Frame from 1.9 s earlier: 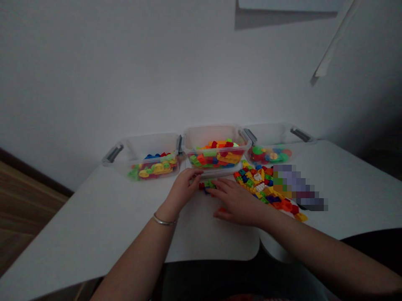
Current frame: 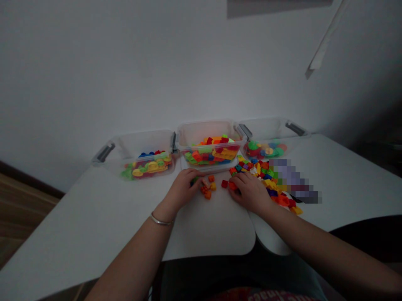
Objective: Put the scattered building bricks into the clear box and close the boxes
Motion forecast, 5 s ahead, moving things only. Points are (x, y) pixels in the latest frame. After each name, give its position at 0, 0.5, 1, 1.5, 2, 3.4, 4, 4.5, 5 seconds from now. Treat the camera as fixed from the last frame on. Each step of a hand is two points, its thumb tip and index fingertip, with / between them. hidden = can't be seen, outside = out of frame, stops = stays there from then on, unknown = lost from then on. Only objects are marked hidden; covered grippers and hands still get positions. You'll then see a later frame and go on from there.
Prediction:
pile of colorful building bricks: (263, 177) (261, 177) (259, 178) (261, 176) (264, 174) (214, 183) stops
small bunch of orange, red and blue bricks: (207, 186) (207, 186) (204, 186) (205, 188) (205, 188) (204, 189) (202, 192) stops
left hand: (201, 179)/(205, 177) (201, 179)/(207, 177) (198, 176)/(203, 173) (201, 179)/(204, 175) (201, 179)/(206, 176) (198, 174)/(204, 169) (202, 179)/(202, 165) (204, 182)/(207, 169) (204, 182)/(206, 171)
right hand: (231, 187)/(230, 183) (227, 187)/(228, 184) (204, 184)/(204, 178) (229, 170)/(233, 162) (233, 172)/(237, 168) (206, 174)/(206, 171) (204, 174)/(201, 169) (237, 166)/(236, 154) (235, 167)/(239, 158)

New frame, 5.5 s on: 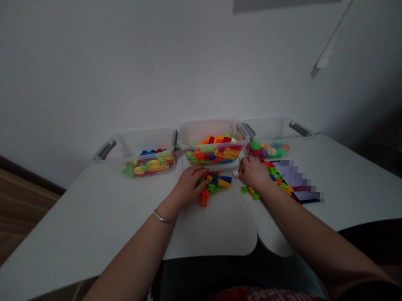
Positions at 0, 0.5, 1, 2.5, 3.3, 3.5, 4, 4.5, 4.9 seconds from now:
orange square brick: hidden hidden hidden hidden hidden hidden (215, 203) (192, 236) (192, 236)
left hand: (205, 181)/(209, 171) (205, 181)/(209, 171) (203, 178)/(206, 165) (207, 184)/(212, 171) (208, 185)/(214, 171) (212, 191)/(218, 176) (209, 191)/(209, 176) (212, 189)/(218, 175) (210, 187)/(216, 174)
right hand: (241, 168)/(242, 164) (242, 162)/(243, 158) (211, 176)/(208, 170) (238, 186)/(240, 170) (236, 180)/(237, 173) (235, 179)/(237, 172) (239, 173)/(237, 169) (238, 172)/(236, 167) (238, 168)/(237, 164)

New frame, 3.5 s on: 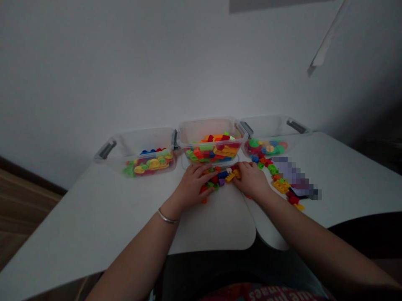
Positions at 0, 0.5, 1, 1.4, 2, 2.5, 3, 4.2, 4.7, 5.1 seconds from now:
pile of colorful building bricks: (221, 177) (220, 178) (223, 178) (222, 178) (216, 182) (220, 180) (225, 180) (219, 176) (212, 182) (224, 181)
orange square brick: hidden (215, 200) (193, 231) (193, 231) (193, 231) (194, 230) hidden hidden hidden hidden
left hand: (212, 188)/(218, 174) (209, 188)/(209, 174) (212, 186)/(217, 173) (210, 184)/(216, 172) (206, 183)/(210, 166) (199, 244)/(213, 193) (211, 194)/(220, 175) (222, 186)/(224, 183) (214, 178)/(219, 171) (221, 182)/(225, 172)
right hand: (234, 176)/(236, 169) (238, 170)/(236, 167) (237, 169)/(235, 165) (237, 166)/(236, 162) (224, 169)/(220, 166) (245, 197)/(242, 177) (244, 187)/(242, 175) (236, 172)/(235, 175) (216, 180)/(213, 168) (244, 172)/(248, 161)

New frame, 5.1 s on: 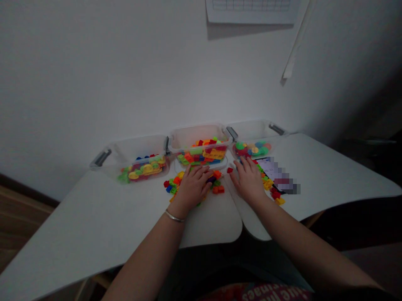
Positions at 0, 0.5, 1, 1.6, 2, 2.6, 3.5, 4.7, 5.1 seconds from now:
left hand: (209, 182)/(214, 173) (210, 183)/(214, 174) (210, 183)/(215, 175) (210, 182)/(214, 173) (207, 180)/(213, 173) (206, 179)/(210, 172) (191, 175)/(195, 172) (196, 183)/(200, 180) (195, 182)/(199, 181)
right hand: (230, 172)/(234, 162) (229, 176)/(232, 167) (235, 169)/(242, 160) (250, 182)/(255, 170) (236, 175)/(238, 167) (242, 158)/(236, 156) (218, 176)/(218, 171) (198, 147)/(201, 152) (209, 157)/(206, 160)

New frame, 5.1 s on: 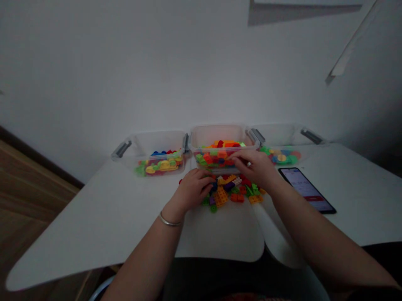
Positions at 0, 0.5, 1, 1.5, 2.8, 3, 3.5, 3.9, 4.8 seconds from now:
small green toy piece: hidden hidden hidden hidden hidden (218, 182) (218, 179) (164, 151) hidden
left hand: (212, 185)/(217, 183) (220, 196)/(225, 191) (219, 191)/(222, 190) (217, 190)/(221, 189) (217, 190)/(222, 185) (220, 190)/(222, 184) (211, 180)/(212, 177) (161, 152)/(164, 148) (197, 172)/(205, 166)
right hand: (232, 159)/(227, 162) (232, 190)/(233, 192) (232, 195)/(230, 192) (232, 193)/(232, 194) (229, 191)/(231, 188) (227, 189)/(227, 185) (224, 192)/(222, 182) (227, 193)/(224, 189) (218, 213)/(210, 204)

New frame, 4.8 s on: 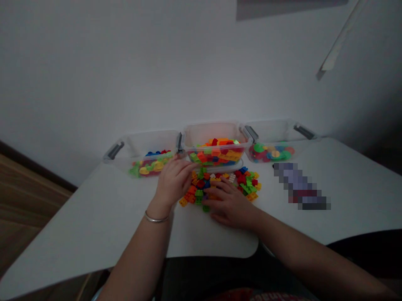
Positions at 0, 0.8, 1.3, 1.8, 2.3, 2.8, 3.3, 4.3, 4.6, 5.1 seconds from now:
small yellow toy piece: hidden hidden hidden (204, 179) (146, 167) hidden hidden hidden hidden hidden
small yellow brick: hidden hidden hidden hidden hidden (213, 178) (213, 178) (219, 181) (218, 180) (225, 142)
left hand: (189, 172)/(198, 166) (200, 179)/(206, 176) (210, 185)/(212, 184) (203, 180)/(206, 174) (151, 157)/(156, 151) (175, 162)/(171, 148) (206, 181)/(213, 175) (216, 184)/(219, 177) (215, 183)/(218, 177) (203, 174)/(207, 166)
right hand: (212, 212)/(203, 203) (207, 212)/(204, 210) (217, 193)/(214, 192) (217, 193)/(214, 186) (220, 193)/(213, 187) (221, 192)/(213, 185) (222, 188)/(217, 176) (220, 183)/(217, 177) (220, 182)/(216, 177) (225, 146)/(223, 141)

